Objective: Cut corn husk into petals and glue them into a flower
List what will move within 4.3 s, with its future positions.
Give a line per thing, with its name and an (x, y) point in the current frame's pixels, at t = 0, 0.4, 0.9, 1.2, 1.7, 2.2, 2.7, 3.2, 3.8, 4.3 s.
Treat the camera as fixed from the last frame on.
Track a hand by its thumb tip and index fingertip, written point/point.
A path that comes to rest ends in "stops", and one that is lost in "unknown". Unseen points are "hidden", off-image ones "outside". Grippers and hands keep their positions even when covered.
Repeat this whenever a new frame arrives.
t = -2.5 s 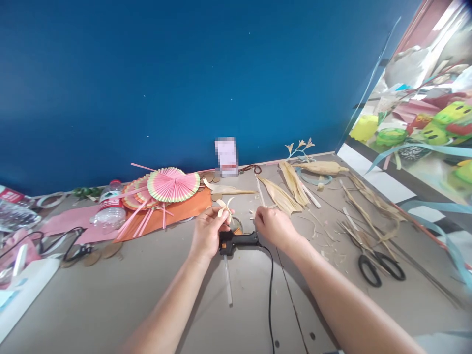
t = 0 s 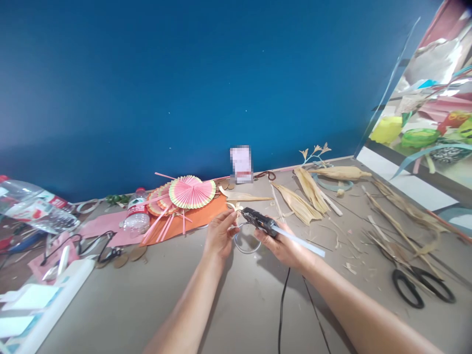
small corn husk flower: (235, 209) (224, 205) (241, 212) (252, 219) (253, 221) stops
black hot glue gun: (262, 223) (259, 230) (254, 251) stops
left hand: (238, 212)/(237, 210) (227, 208)/(226, 209) (244, 215)/(244, 216) (254, 221)/(255, 224) (256, 224)/(256, 226) (257, 225)/(257, 225) (257, 228)/(259, 225) (257, 226)/(258, 229) (256, 223)/(255, 225) (260, 230)/(258, 226)
right hand: (256, 230)/(261, 235) (257, 240)/(261, 237) (264, 223)/(259, 224) (261, 225)/(258, 226) (259, 226)/(259, 228) stops

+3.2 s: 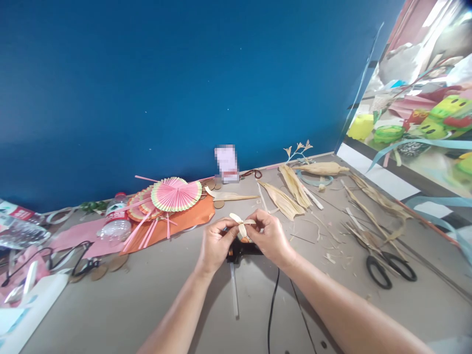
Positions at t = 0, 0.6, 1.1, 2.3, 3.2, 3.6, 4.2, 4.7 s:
small corn husk flower: (241, 223) (238, 219) (240, 222) (237, 226) (233, 218) (238, 218) (241, 221) (244, 224)
left hand: (241, 225)/(242, 228) (240, 222)/(240, 224) (244, 229)/(242, 225) (237, 228)/(237, 230) (237, 221)/(235, 218) (240, 222)/(243, 220) (244, 226)/(234, 205) (244, 229)/(232, 204)

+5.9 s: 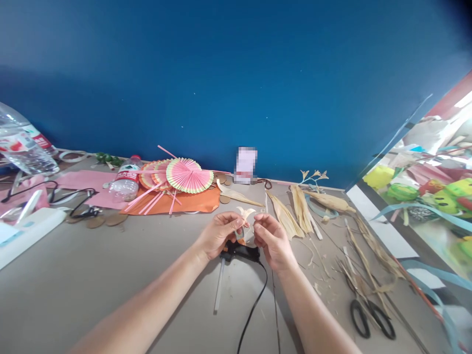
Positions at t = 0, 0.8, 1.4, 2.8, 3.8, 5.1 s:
small corn husk flower: (245, 215) (251, 227) (222, 196) (234, 206) (232, 204) (240, 214)
single corn husk petal: hidden hidden (262, 224) (257, 223) (257, 207) (250, 214)
left hand: (245, 221)/(246, 226) (249, 230)/(252, 232) (226, 204)/(225, 205) (235, 209)/(234, 213) (234, 209)/(232, 212) (240, 218)/(240, 218)
right hand: (254, 225)/(256, 221) (252, 232)/(252, 236) (270, 223)/(268, 223) (257, 221)/(255, 221) (258, 210)/(255, 210) (253, 218)/(250, 214)

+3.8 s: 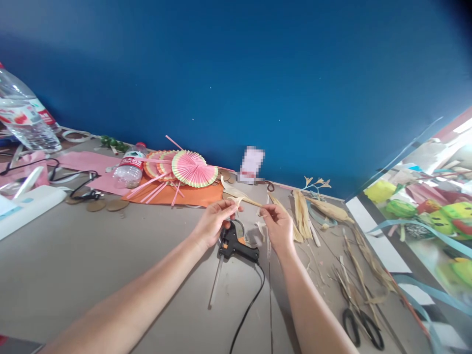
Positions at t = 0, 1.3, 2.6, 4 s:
small corn husk flower: (237, 203) (244, 213) stops
single corn husk petal: (261, 207) (254, 214) (253, 215) (251, 210)
left hand: (240, 207)/(237, 210) (245, 217)/(244, 217) (248, 217)/(245, 221) (246, 216)/(242, 216)
right hand: (262, 211)/(259, 211) (256, 218)/(254, 214) (257, 219)/(258, 215) (250, 222)/(248, 220)

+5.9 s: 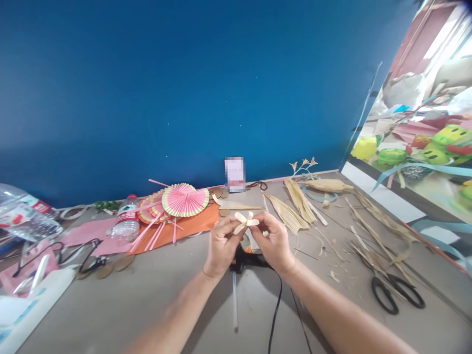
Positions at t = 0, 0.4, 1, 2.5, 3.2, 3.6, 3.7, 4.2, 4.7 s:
small corn husk flower: (245, 222) (241, 227) (235, 233) (236, 234) (234, 233) (225, 225) (228, 226) (234, 232) (232, 234)
single corn husk petal: (250, 215) (246, 220) (239, 226) (242, 231) (240, 236) (239, 225) (238, 222) (243, 231) (241, 232)
left hand: (245, 228)/(251, 228) (240, 232)/(246, 230) (235, 238)/(240, 233) (234, 238)/(239, 238) (236, 236)/(238, 240) (229, 229)/(233, 228) (231, 230)/(236, 229) (237, 236)/(241, 232) (232, 238)/(237, 229)
right hand: (252, 225)/(250, 228) (247, 229)/(246, 233) (243, 235)/(241, 238) (247, 225)/(250, 230) (241, 237)/(244, 244) (242, 230)/(240, 230) (243, 229)/(241, 228) (243, 235)/(240, 235) (239, 236)/(235, 234)

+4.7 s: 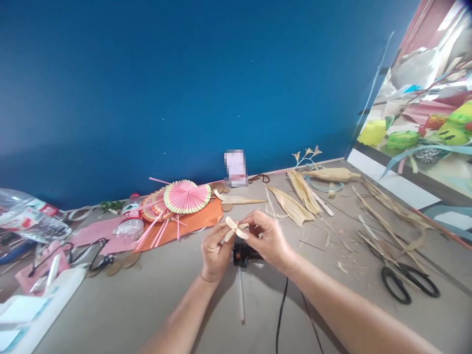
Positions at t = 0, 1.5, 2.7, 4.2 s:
single corn husk petal: (243, 226) (242, 220) (242, 223) (249, 236)
left hand: (235, 233)/(240, 224) (238, 230)/(241, 227) (236, 225)/(238, 228) (239, 232)/(240, 234)
right hand: (241, 231)/(238, 228) (241, 226)/(241, 229) (243, 223)/(248, 228) (254, 232)/(255, 231)

